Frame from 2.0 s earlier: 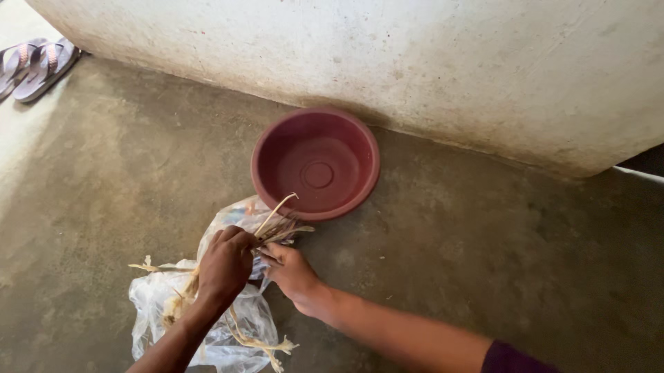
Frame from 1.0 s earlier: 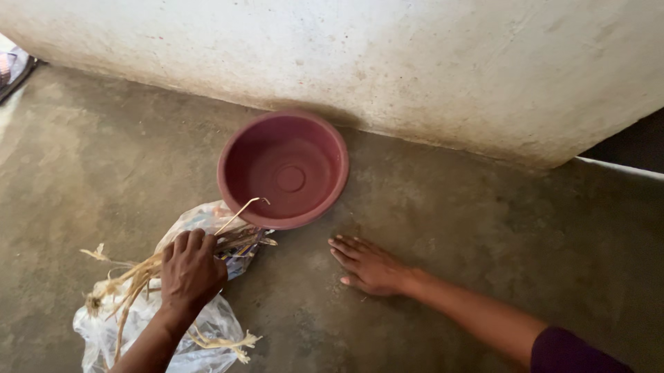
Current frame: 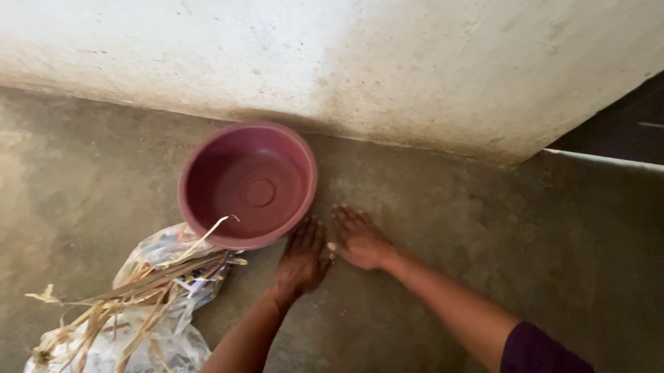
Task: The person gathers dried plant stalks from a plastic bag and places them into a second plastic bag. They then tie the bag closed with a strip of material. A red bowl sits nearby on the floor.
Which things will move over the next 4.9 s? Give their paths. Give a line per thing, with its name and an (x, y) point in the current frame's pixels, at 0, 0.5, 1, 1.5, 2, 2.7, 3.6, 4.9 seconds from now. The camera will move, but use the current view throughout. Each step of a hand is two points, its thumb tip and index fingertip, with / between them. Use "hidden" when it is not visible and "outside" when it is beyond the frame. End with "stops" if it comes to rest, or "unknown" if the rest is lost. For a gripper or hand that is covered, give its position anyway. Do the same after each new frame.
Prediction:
bundle of dried plant stalks: (135, 290) (135, 290) (135, 290) (135, 290) (135, 290) (135, 290) (127, 294) (185, 321)
small clear plastic bag filled with scraps: (171, 264) (171, 264) (171, 264) (171, 264) (171, 264) (171, 264) (171, 264) (229, 301)
left hand: (332, 257)/(320, 224) (313, 281)/(297, 244) (327, 264)/(345, 236) (322, 257)/(330, 249) (266, 267)/(267, 263) (152, 284)/(153, 276) (185, 322)/(171, 296) (234, 296)/(234, 295)
right hand: (331, 245)/(336, 216) (344, 277)/(351, 236) (349, 253)/(357, 218) (338, 270)/(336, 234) (334, 269)/(301, 255) (268, 265)/(263, 266) (201, 293)/(185, 271) (257, 285)/(269, 282)

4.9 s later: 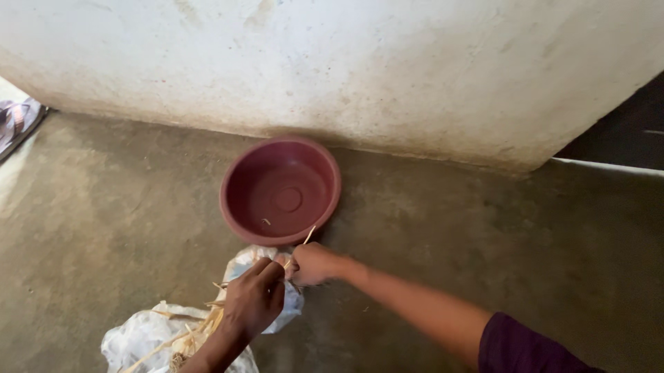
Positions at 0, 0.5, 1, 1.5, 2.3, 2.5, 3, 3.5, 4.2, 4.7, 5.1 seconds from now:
bundle of dried plant stalks: (233, 306) (254, 282) (311, 209) (357, 166) (368, 157) (354, 161) (350, 167) (355, 179) (359, 169) (355, 176) (349, 169)
small clear plastic bag filled with scraps: (270, 290) (295, 291) (347, 258) (384, 223) (391, 211) (386, 212) (386, 208) (387, 206) (393, 197) (385, 201) (385, 203)
left hand: (279, 281)/(279, 279) (326, 243)/(333, 242) (391, 203)/(394, 198) (394, 188)/(390, 183) (364, 178)/(362, 182) (368, 164)/(371, 154) (362, 167)/(362, 159) (361, 181)/(356, 166) (356, 166)/(355, 161) (308, 192)/(310, 184) (303, 238)/(303, 215)
right hand: (293, 278)/(303, 276) (328, 255)/(316, 247) (378, 221)/(380, 220) (405, 178)/(388, 163) (405, 160)/(398, 160) (375, 169)/(371, 166) (379, 189)/(375, 187) (394, 188)/(391, 181) (406, 158)/(406, 160) (404, 176)/(393, 162) (363, 172)/(350, 147)

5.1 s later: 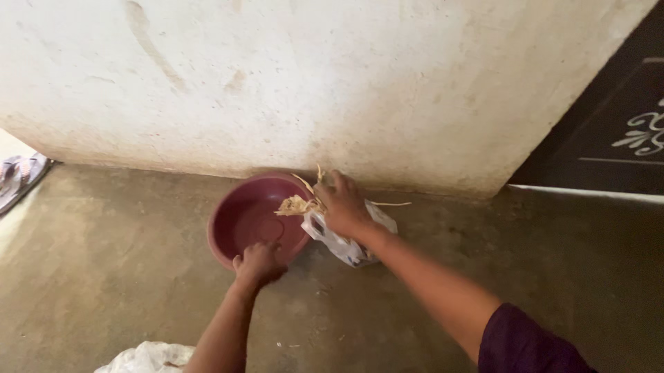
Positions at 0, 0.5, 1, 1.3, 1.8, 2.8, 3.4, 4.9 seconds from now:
large white translucent plastic bag: (147, 360) (147, 360) (147, 360) (147, 360) (163, 365) (207, 323) (211, 314) (264, 317)
thin forked strip of dried stalk: hidden hidden outside outside (265, 333) (294, 289) (308, 292) (358, 274)
left hand: (279, 268)/(280, 247) (240, 268)/(223, 254) (198, 329)/(166, 307) (187, 337)/(145, 338) (194, 319)/(175, 322) (224, 306)/(213, 296) (248, 289)/(218, 279) (292, 304)/(280, 271)
right hand: (330, 206)/(318, 185) (295, 275)/(275, 253) (258, 332)/(223, 316) outside/(195, 369) (246, 368)/(236, 337) (280, 323)/(274, 287) (298, 307)/(293, 281) (334, 292)/(333, 283)

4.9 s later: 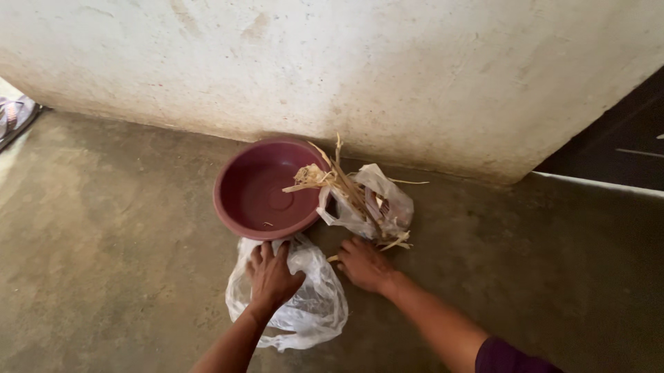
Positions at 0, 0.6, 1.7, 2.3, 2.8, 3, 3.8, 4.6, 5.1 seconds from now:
large white translucent plastic bag: (290, 293) (332, 295) (344, 265) (343, 278) (341, 275) (341, 284) (344, 281) stops
thin forked strip of dried stalk: (368, 251) (381, 249) (350, 221) (363, 217) (366, 215) (361, 213) (368, 212) (366, 203) (364, 194)
left hand: (300, 277)/(287, 242) (337, 262)/(334, 242) (331, 227)/(326, 211) (350, 223)/(353, 209) (348, 215)/(358, 204) (355, 199)/(354, 201) (350, 194)/(352, 197) (359, 190)/(354, 197) (356, 172)/(356, 174)
right hand: (342, 267)/(342, 258) (346, 261)/(348, 252) (338, 199)/(329, 203) (354, 188)/(349, 185) (361, 188)/(355, 183) (360, 189)/(354, 185) (368, 189)/(362, 181) (381, 173)/(376, 166) (356, 178)/(350, 187)

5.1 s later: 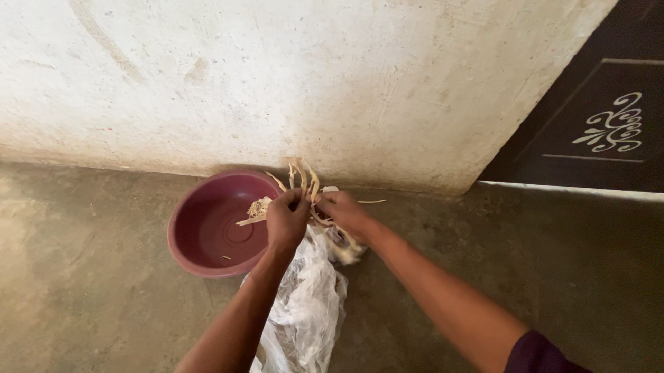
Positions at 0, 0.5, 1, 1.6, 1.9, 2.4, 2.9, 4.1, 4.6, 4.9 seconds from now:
thin forked strip of dried stalk: (321, 216) (320, 213) (315, 197) (321, 208) (322, 195) (329, 193) (328, 188) (325, 203) stops
left hand: (309, 196)/(310, 197) (317, 207)/(319, 208) (279, 202)/(281, 202) (311, 203)/(312, 207) (300, 205)/(297, 208) (315, 216)/(315, 217) (297, 221)/(298, 223) (325, 204)/(325, 216) (325, 199)/(326, 203) (325, 198)/(327, 205)
right hand: (312, 201)/(309, 210) (318, 209)/(319, 210) (340, 193)/(336, 190) (334, 205)/(332, 207) (349, 190)/(347, 194) (365, 168)/(361, 171) (382, 163)/(381, 162) (328, 198)/(326, 198) (328, 198)/(331, 203) (331, 197)/(333, 203)

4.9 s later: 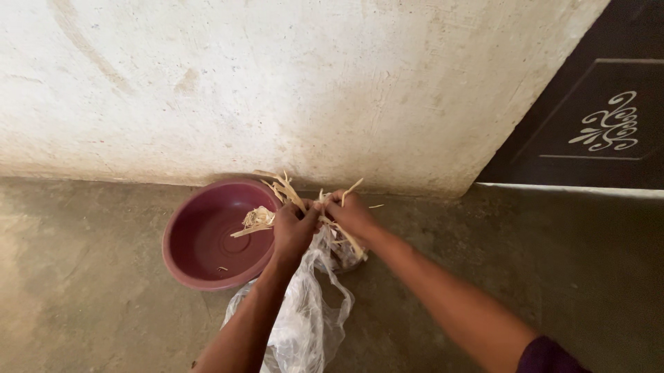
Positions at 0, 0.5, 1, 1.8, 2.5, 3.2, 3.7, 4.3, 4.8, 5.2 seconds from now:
left hand: (319, 205)/(322, 212) (318, 206)/(321, 209) (318, 204)/(321, 210) (323, 201)/(325, 197) (320, 197)/(319, 199) (314, 221)/(318, 213) (306, 225)/(304, 224) (277, 253)/(287, 250) (278, 250)/(285, 243) (296, 245)/(299, 217)
right hand: (326, 203)/(328, 209) (326, 207)/(326, 212) (318, 206)/(321, 214) (328, 200)/(327, 200) (333, 198)/(329, 202) (330, 202)/(326, 199) (306, 213)/(306, 206) (305, 214)/(305, 207) (310, 227)/(312, 217) (306, 234)/(312, 206)

